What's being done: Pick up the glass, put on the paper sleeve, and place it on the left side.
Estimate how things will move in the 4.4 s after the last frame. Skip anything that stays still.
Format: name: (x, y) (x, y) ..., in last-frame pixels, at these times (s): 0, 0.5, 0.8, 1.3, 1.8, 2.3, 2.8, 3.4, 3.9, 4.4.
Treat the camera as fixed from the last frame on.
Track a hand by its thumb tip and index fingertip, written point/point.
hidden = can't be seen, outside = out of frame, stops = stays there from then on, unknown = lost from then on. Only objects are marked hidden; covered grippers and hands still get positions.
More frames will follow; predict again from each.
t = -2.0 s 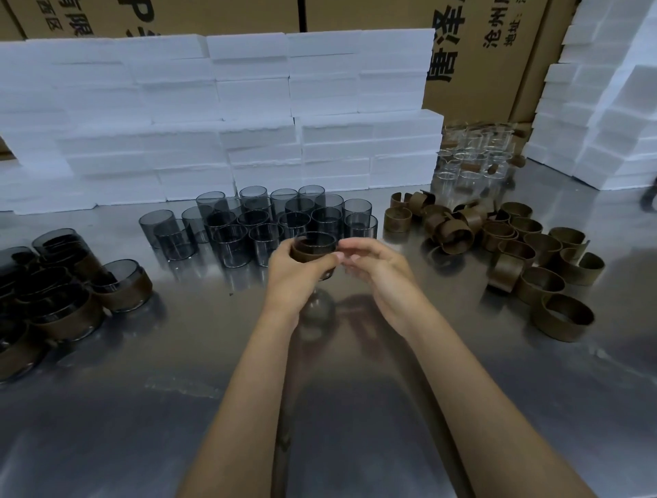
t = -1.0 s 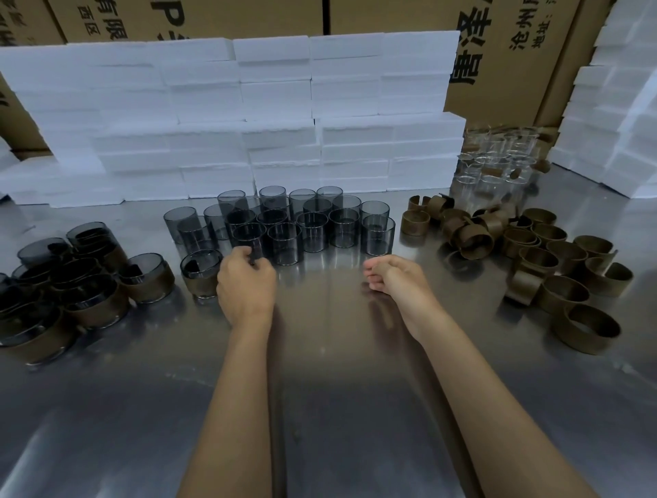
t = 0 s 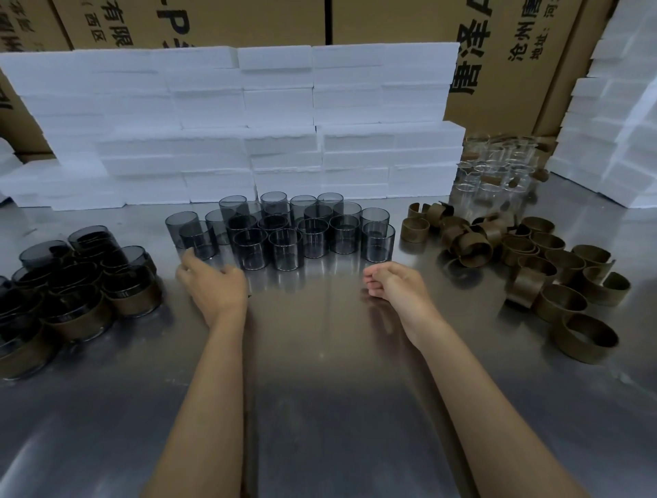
smoky gray glass: (200, 241) (196, 236) (199, 228) (343, 220) (374, 250) (374, 254) (374, 256) (368, 251) (367, 251) (363, 254)
left hand: (220, 271)/(188, 252) (214, 245)/(197, 236) (214, 237)/(203, 233) (354, 217)/(328, 212) (366, 250)/(375, 251) (364, 244)/(364, 247) (368, 242)/(381, 251) (347, 239)/(356, 238) (365, 235)/(374, 240) (382, 266)/(364, 236)
right hand: (379, 274)/(363, 274) (377, 272)/(361, 274) (377, 272)/(362, 274) (389, 235)/(372, 252) (382, 225)/(356, 243) (398, 237)/(378, 250) (389, 224)/(346, 261) (389, 236)/(371, 252) (379, 234)/(356, 254) (382, 244)/(360, 248)

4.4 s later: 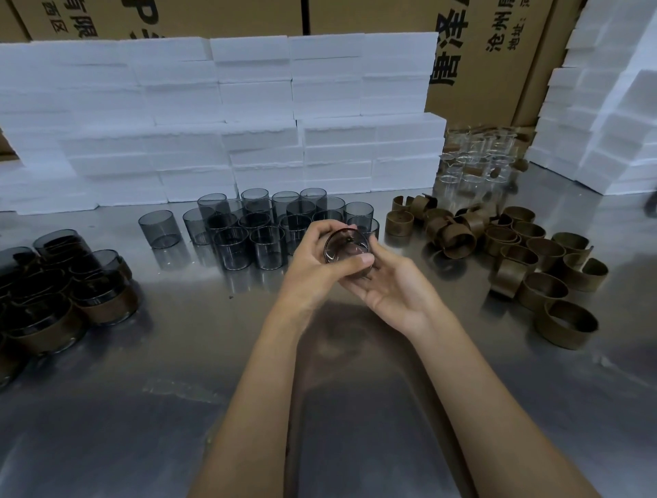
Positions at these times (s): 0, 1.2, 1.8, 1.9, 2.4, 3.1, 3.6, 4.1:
brown paper sleeve: (457, 240) (457, 240) (457, 240) (457, 240) (457, 240) (453, 241) (412, 258) (359, 256)
left hand: (366, 262)/(348, 232) (380, 261)/(358, 229) (307, 229)/(337, 237) (315, 232)/(351, 242) (333, 226)/(353, 237) (338, 237)/(342, 242) (331, 237)/(332, 238) (370, 248)/(346, 225)
right hand: (365, 239)/(344, 244) (372, 240)/(354, 245) (321, 252)/(338, 233) (326, 248)/(344, 239) (360, 238)/(353, 246) (419, 253)/(432, 238) (413, 241)/(410, 238) (370, 243)/(365, 234)

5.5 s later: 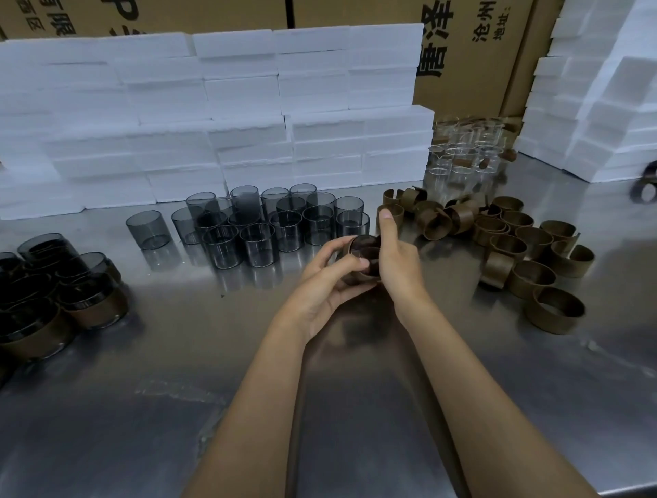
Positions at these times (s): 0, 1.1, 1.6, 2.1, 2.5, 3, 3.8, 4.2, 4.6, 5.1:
smoky gray glass: (360, 258) (349, 282) (349, 284) (352, 290) (354, 284) (389, 250) (390, 253) (383, 248) (341, 228) (340, 232)
brown paper sleeve: (368, 257) (348, 279) (348, 280) (351, 281) (354, 275) (388, 251) (388, 253) (383, 248) (342, 226) (340, 232)
left hand: (367, 264)/(364, 242) (343, 249)/(342, 261) (336, 247)/(334, 262) (341, 236)/(335, 269) (337, 215)/(339, 261) (363, 268)/(364, 240) (390, 280)/(373, 245) (389, 274)/(367, 230) (321, 231)/(323, 217) (319, 230)/(338, 227)
right hand: (383, 213)/(358, 249) (355, 246)/(352, 260) (355, 248)/(353, 262) (358, 241)/(370, 266) (361, 233)/(354, 257) (400, 219)/(372, 231) (401, 237)/(368, 239) (400, 229)/(376, 233) (366, 236)/(363, 218) (353, 241)/(349, 227)

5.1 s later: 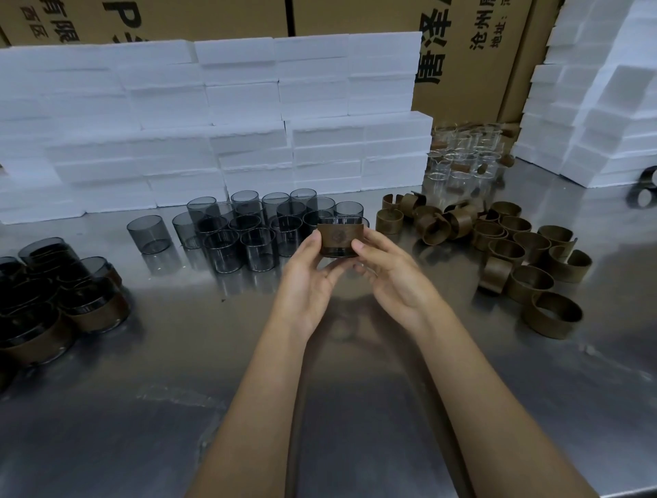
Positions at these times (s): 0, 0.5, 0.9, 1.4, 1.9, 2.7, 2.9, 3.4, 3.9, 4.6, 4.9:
smoky glass with brown sleeve: (90, 272) (90, 272) (90, 272) (90, 272) (90, 272) (73, 271) stops
smoky gray glass: (340, 237) (345, 238) (287, 239) (189, 273) (164, 279) (120, 272) stops
brown paper sleeve: (340, 237) (344, 240) (287, 248) (191, 281) (165, 287) (124, 278) stops
smoky gray glass: (149, 234) (149, 234) (149, 234) (149, 234) (149, 234) (149, 234) (149, 232) (146, 208) (287, 197) (351, 239) (350, 238)
left hand: (319, 235)/(338, 232) (350, 251)/(332, 224) (313, 252)/(276, 232) (214, 272)/(167, 279) (204, 270)/(201, 261) (169, 257)/(134, 234) (169, 247)/(143, 224) (161, 224)/(157, 208) (296, 195)/(254, 183) (334, 235)/(334, 232) (339, 238)/(336, 233)
right hand: (353, 246)/(349, 232) (356, 251)/(356, 226) (348, 259)/(342, 248) (360, 266)/(349, 261) (359, 266)/(349, 261) (360, 262)/(350, 260) (358, 261)/(349, 259) (357, 261)/(347, 260) (361, 239)/(348, 253) (345, 224)/(351, 225) (360, 217)/(358, 224)

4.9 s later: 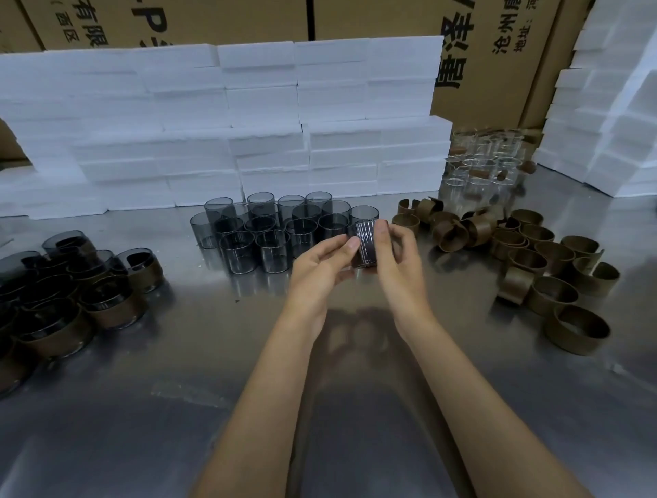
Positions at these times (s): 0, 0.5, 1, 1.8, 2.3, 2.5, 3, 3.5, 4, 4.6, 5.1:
left hand: (355, 242)/(351, 237) (370, 245)/(358, 241) (363, 250)/(354, 242) (364, 238)/(374, 251) (344, 238)/(341, 233) (336, 224)/(350, 236) (345, 228)/(346, 242) (356, 224)/(360, 241) (367, 234)/(379, 249) (363, 265)/(361, 224) (383, 250)/(355, 231)
right hand: (377, 222)/(374, 229) (372, 222)/(354, 243) (398, 231)/(364, 251) (375, 218)/(346, 248) (389, 235)/(363, 242) (369, 228)/(359, 240) (377, 227)/(352, 238) (362, 233)/(359, 236) (387, 235)/(355, 251) (389, 237)/(362, 240) (378, 240)/(358, 245)

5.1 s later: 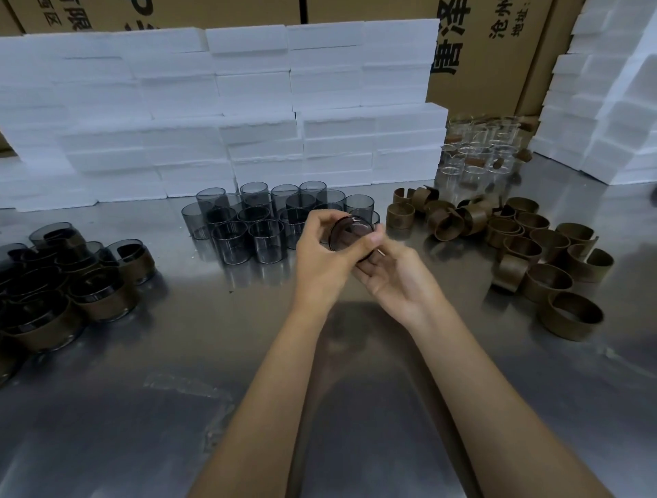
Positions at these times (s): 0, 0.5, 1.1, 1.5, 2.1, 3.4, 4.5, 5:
smoky gray glass: (352, 237) (363, 239) (349, 227) (356, 236) (343, 248) (336, 244) (363, 253) (347, 267)
brown paper sleeve: (445, 224) (445, 224) (445, 224) (445, 224) (445, 222) (344, 235) (361, 259) (346, 265)
left hand: (378, 239)/(349, 219) (342, 235)/(349, 211) (339, 218)/(331, 189) (338, 219)/(357, 219) (348, 236)/(338, 226) (343, 231)/(333, 220) (360, 245)/(364, 235) (337, 233)/(344, 242)
right hand: (373, 229)/(352, 234) (382, 230)/(362, 233) (373, 218)/(360, 225) (350, 223)/(358, 225) (428, 242)/(428, 231) (364, 229)/(375, 200) (385, 210)/(367, 242) (359, 228)/(343, 244)

